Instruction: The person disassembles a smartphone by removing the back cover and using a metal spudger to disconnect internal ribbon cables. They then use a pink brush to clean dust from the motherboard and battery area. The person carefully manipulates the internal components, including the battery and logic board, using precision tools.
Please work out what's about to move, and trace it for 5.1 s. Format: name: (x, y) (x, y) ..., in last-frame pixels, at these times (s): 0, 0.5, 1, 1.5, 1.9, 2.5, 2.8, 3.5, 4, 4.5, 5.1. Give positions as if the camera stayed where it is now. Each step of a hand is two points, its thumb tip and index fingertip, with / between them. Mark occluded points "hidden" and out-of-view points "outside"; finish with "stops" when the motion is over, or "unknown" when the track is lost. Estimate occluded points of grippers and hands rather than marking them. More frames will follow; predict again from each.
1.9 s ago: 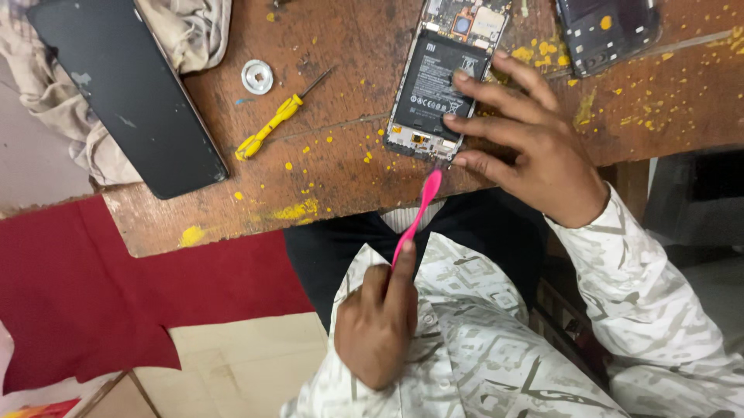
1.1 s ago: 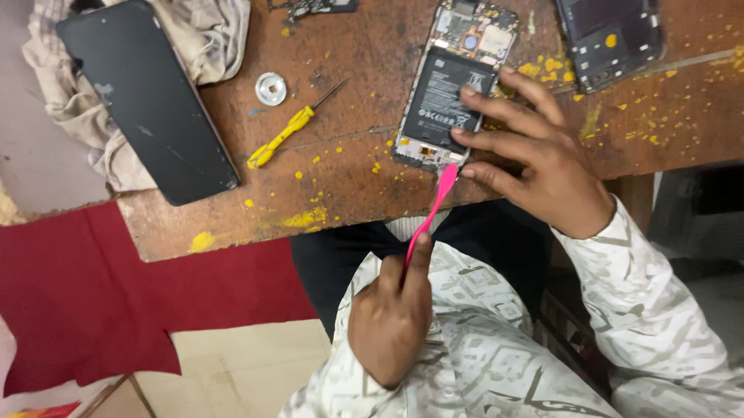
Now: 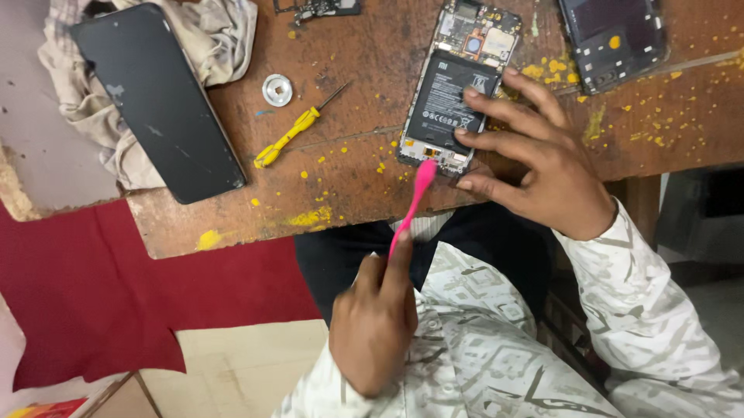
pink toothbrush: (409, 216) (402, 215) (422, 223) (429, 223) (407, 215) (416, 213) (396, 207) (416, 212) (427, 213) (395, 211) (373, 206)
left hand: (403, 291)/(402, 239) (400, 280)/(403, 236) (403, 274)/(405, 237) (412, 275)/(415, 237) (405, 272)/(406, 234) (406, 279)/(408, 236) (380, 258)/(381, 221) (407, 263)/(409, 226) (415, 265)/(422, 230) (395, 256)/(391, 225) (383, 255)/(380, 220)
right hand: (464, 186)/(462, 141) (465, 184)/(464, 140) (463, 185)/(462, 140) (468, 180)/(460, 140) (468, 173)/(460, 137) (462, 180)/(461, 138) (452, 184)/(463, 142) (452, 186)/(461, 139) (458, 204)/(457, 138) (462, 169)/(459, 137) (462, 156)/(463, 135)

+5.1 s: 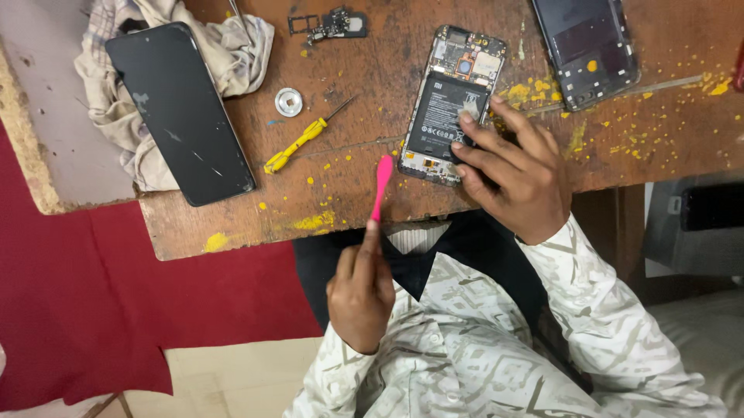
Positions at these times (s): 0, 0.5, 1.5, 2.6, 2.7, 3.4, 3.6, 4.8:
pink toothbrush: (377, 214) (351, 205) (368, 146) (403, 128) (375, 105) (361, 124) (365, 142) (324, 137)
opened smartphone with exposed battery: (451, 106) (453, 104) (461, 130) stops
left hand: (386, 261)/(383, 226) (363, 248)/(352, 215) (358, 188)/(364, 153) (377, 165)/(386, 123) (376, 163)/(383, 115) (367, 176)/(370, 139) (358, 180)/(363, 152) (414, 153)/(427, 115)
right hand: (460, 167)/(461, 148) (443, 193)/(461, 141) (459, 194)/(477, 124) (463, 190)/(476, 125) (462, 190)/(474, 125) (465, 188)/(477, 124) (463, 187)/(475, 123) (467, 203)/(506, 135)

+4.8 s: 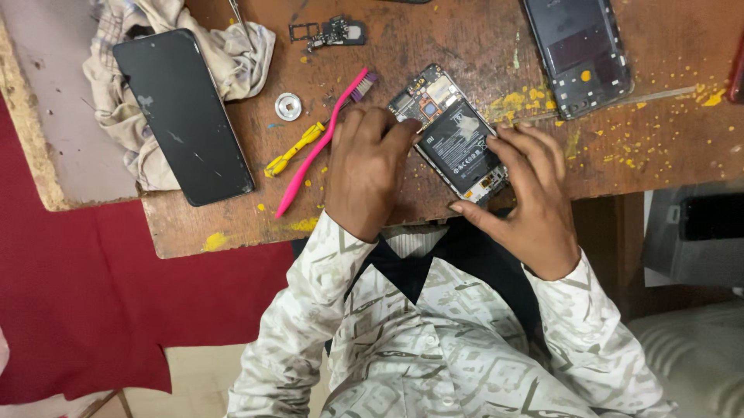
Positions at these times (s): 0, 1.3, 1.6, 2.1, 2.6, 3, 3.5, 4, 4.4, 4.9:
opened smartphone with exposed battery: (449, 136) (443, 132) (445, 133) (432, 135) (435, 133) stops
left hand: (405, 156)/(417, 120) (428, 185)/(413, 159) (465, 214)/(419, 161) (469, 213)/(412, 161) (466, 212)/(415, 161) (466, 214)/(415, 161) (464, 211)/(412, 162) (466, 211)/(413, 160) (464, 210)/(413, 159) (459, 206)/(411, 155)
right hand: (457, 206)/(493, 140) (479, 183)/(480, 169) (485, 177)/(480, 172) (455, 186)/(456, 178) (452, 185)/(457, 177) (449, 184)/(458, 175) (464, 173)/(465, 159) (456, 183)/(461, 172) (453, 178)/(460, 168) (505, 148)/(512, 134)

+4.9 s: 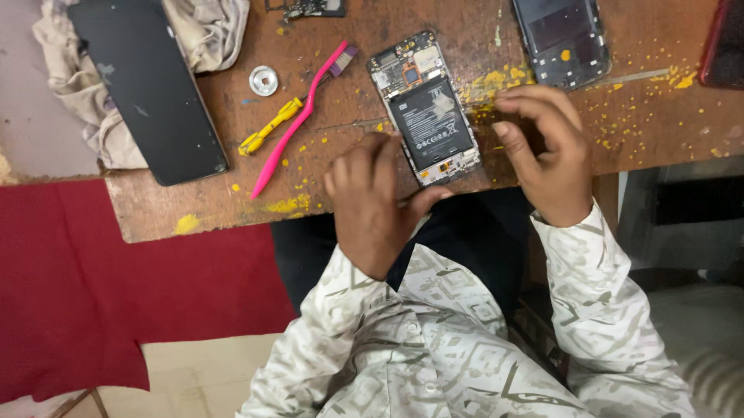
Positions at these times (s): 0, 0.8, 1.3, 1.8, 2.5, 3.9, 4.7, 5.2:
pink toothbrush: (299, 118) (299, 118) (299, 118) (299, 118) (299, 118) (307, 125) (284, 96) (278, 114)
opened smartphone with exposed battery: (424, 110) (429, 109) (425, 112) (421, 108) (427, 110) (434, 108) (439, 105) (438, 101)
yellow screwdriver: (279, 118) (279, 118) (279, 118) (279, 118) (279, 118) (286, 116) (274, 94) (262, 109)
left hand: (444, 189)/(396, 135) (424, 176)/(405, 128) (420, 173)/(403, 124) (409, 172)/(403, 134) (419, 167)/(408, 145) (296, 154)/(278, 136) (270, 125)/(261, 94) unknown
right hand: (490, 129)/(497, 114) (477, 148)/(477, 122) (471, 144)/(473, 128) (468, 142)/(471, 135) (470, 142)/(472, 134) (439, 167)/(440, 110) (435, 157)/(445, 110) (446, 185)/(447, 114)

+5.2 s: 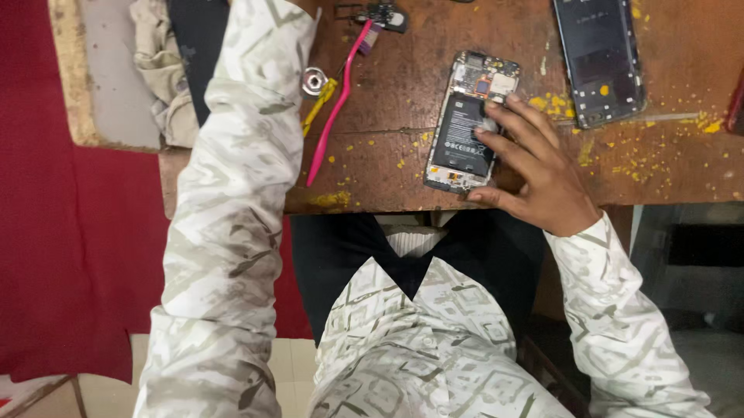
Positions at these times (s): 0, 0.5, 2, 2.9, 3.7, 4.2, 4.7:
metal tweezers: hidden (325, 74) (387, 219) (401, 229) (406, 218) stops
right hand: (471, 200)/(479, 134) (478, 178)/(476, 136) (465, 189)/(466, 154) stops

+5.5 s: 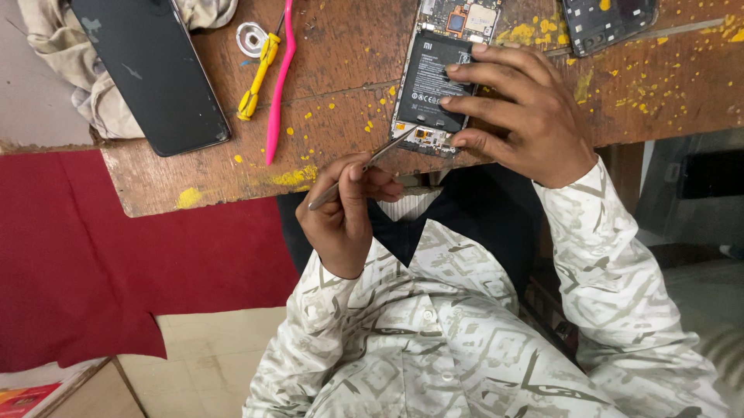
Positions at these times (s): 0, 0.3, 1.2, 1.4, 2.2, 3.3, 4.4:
metal tweezers: (364, 166) (363, 165) (371, 177) (376, 181) (400, 191) (383, 177) (373, 180)
left hand: (351, 170)/(368, 157) (350, 172)/(364, 154) (384, 173)/(384, 151) (388, 172)/(387, 154) (415, 185)/(412, 157) (397, 172)/(399, 155) (391, 169)/(389, 157)

